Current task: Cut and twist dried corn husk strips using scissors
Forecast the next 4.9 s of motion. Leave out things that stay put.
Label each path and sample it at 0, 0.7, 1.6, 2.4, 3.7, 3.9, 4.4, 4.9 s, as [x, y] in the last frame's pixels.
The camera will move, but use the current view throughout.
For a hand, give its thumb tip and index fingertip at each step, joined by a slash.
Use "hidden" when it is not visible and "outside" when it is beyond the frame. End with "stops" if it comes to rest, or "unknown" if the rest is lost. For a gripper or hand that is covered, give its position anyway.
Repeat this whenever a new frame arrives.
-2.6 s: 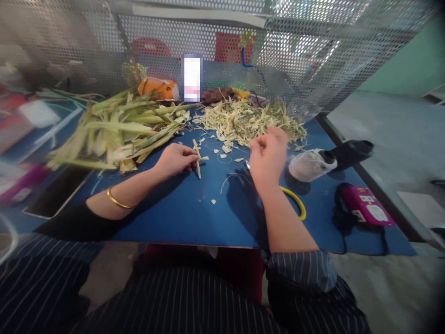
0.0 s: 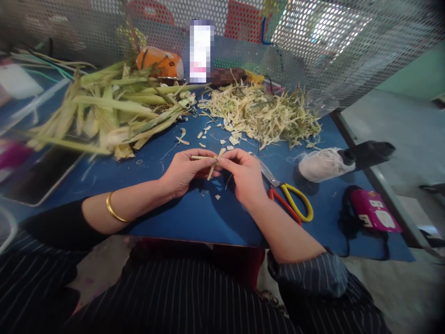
cross-shaped corn husk piece: [216, 161] [215, 160] [218, 160] [215, 166] [210, 167] [210, 166] [209, 167] [192, 144]
left hand: [219, 159]/[216, 157] [217, 158]/[214, 157] [221, 166]/[217, 159] [221, 168]/[216, 162] [218, 165]/[216, 168] [217, 165]/[215, 166] [215, 165]/[212, 170] [200, 139]/[196, 143]
right hand: [219, 157]/[223, 159] [223, 158]/[219, 161] [223, 157]/[225, 159] [220, 160]/[223, 156] [223, 162]/[216, 164] [220, 162]/[215, 165] [218, 163]/[213, 165] [229, 139]/[225, 135]

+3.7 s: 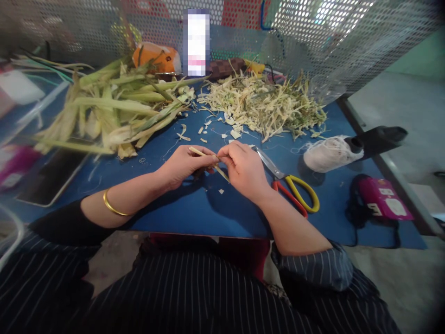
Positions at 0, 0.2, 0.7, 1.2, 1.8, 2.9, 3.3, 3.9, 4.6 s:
cross-shaped corn husk piece: [212, 161] [212, 161] [211, 161] [193, 139] [191, 136] [190, 135] [188, 131] [194, 139] [200, 144]
thin white thread: hidden hidden hidden hidden [224, 133] [230, 119] [222, 116] [217, 125] [221, 136]
left hand: [220, 159]/[218, 163] [219, 159]/[217, 161] [217, 160]/[214, 164] [200, 134]/[197, 138] [197, 133]/[195, 136] [194, 131]/[192, 135] [194, 127]/[195, 130] [200, 134]/[203, 138] [206, 142]/[206, 143]
right hand: [225, 156]/[218, 158] [222, 156]/[217, 160] [220, 158]/[215, 159] [230, 133]/[226, 129] [230, 131]/[227, 131] [232, 117]/[231, 120] [229, 108]/[231, 104] [239, 114]/[241, 110] [234, 127]/[235, 124]

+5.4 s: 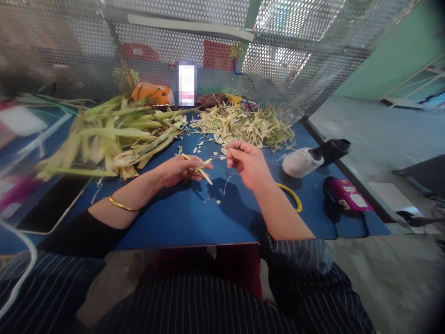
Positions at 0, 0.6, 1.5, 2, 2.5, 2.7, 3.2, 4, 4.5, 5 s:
cross-shaped corn husk piece: [199, 168] [196, 166] [201, 172] [202, 166] [201, 171] [205, 175] [200, 165] [196, 162] [202, 167] [202, 171]
thin white thread: [219, 158] [218, 166] [211, 165] [209, 170] [204, 170] [208, 164] [209, 169] [212, 164] [208, 168] [206, 170]
left hand: [206, 164]/[205, 166] [204, 163]/[199, 165] [210, 171]/[205, 174] [209, 164]/[206, 163] [206, 171]/[207, 170] [212, 177]/[212, 176] [204, 162]/[204, 162] [201, 158]/[199, 159] [208, 164]/[205, 164] [209, 173]/[206, 168]
right hand: [230, 151]/[229, 149] [240, 160]/[235, 159] [215, 160]/[213, 167] [209, 172]/[214, 178] [207, 168]/[206, 175] [210, 156]/[212, 162] [216, 174]/[216, 181] [236, 171]/[239, 181] [210, 172]/[206, 160] [209, 168]/[208, 173]

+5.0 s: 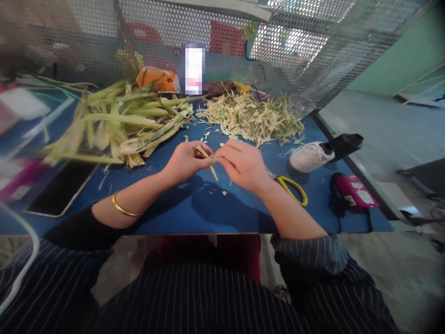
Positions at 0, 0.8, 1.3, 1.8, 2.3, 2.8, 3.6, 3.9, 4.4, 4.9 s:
cross-shaped corn husk piece: [209, 161] [210, 163] [208, 157] [210, 159] [210, 167] [210, 172] [211, 158] [211, 168] [210, 162] [215, 166]
left hand: [216, 163]/[214, 158] [216, 164]/[212, 158] [215, 157]/[209, 155] [217, 159]/[210, 157] [221, 169]/[213, 164] [221, 173]/[214, 169] [219, 157]/[211, 153] [221, 171]/[214, 166] [220, 161]/[212, 160] [221, 167]/[220, 159]
right hand: [218, 158]/[216, 163] [218, 160]/[217, 167] [220, 166]/[218, 171] [220, 164]/[220, 170] [220, 159]/[221, 166] [219, 160]/[221, 166] [218, 162]/[219, 172] [220, 159]/[220, 166] stops

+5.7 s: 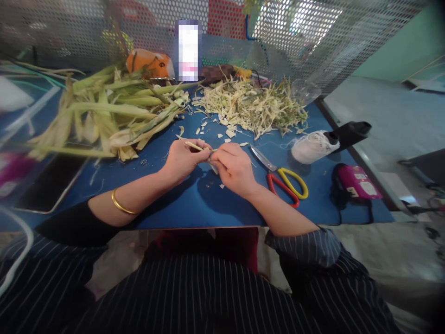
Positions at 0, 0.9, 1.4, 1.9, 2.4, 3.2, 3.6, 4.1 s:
thin white thread: hidden [213, 146] [210, 152] [219, 140] [220, 142] [220, 145] [213, 148] [214, 157]
left hand: [212, 153]/[212, 152] [212, 147]/[215, 146] [212, 150]/[214, 150] [206, 142]/[213, 143] [205, 144]/[211, 145] [212, 145]/[211, 146] [213, 146]/[211, 147] [216, 161]/[215, 163]
right hand: [214, 159]/[212, 167] [217, 154]/[217, 145] [211, 155]/[214, 160] [231, 140]/[229, 137] [207, 158]/[205, 154] [232, 142]/[234, 147] [216, 149]/[213, 152] [219, 150]/[218, 156]

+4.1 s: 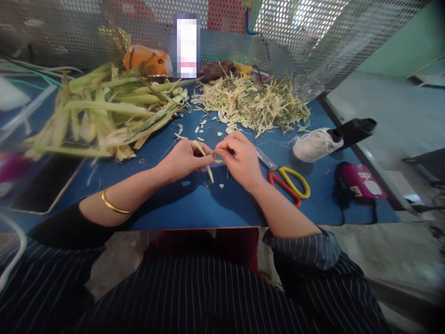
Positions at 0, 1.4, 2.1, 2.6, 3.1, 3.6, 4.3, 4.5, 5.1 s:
cross-shaped corn husk piece: [208, 161] [212, 161] [207, 151] [213, 158] [209, 149] [209, 155] stops
left hand: [215, 160]/[215, 162] [217, 163]/[215, 157] [210, 149]/[205, 144] [218, 161]/[215, 154] [214, 148]/[209, 145] [217, 155]/[214, 151] [214, 157]/[211, 162] [218, 156]/[211, 162] [219, 154]/[210, 162]

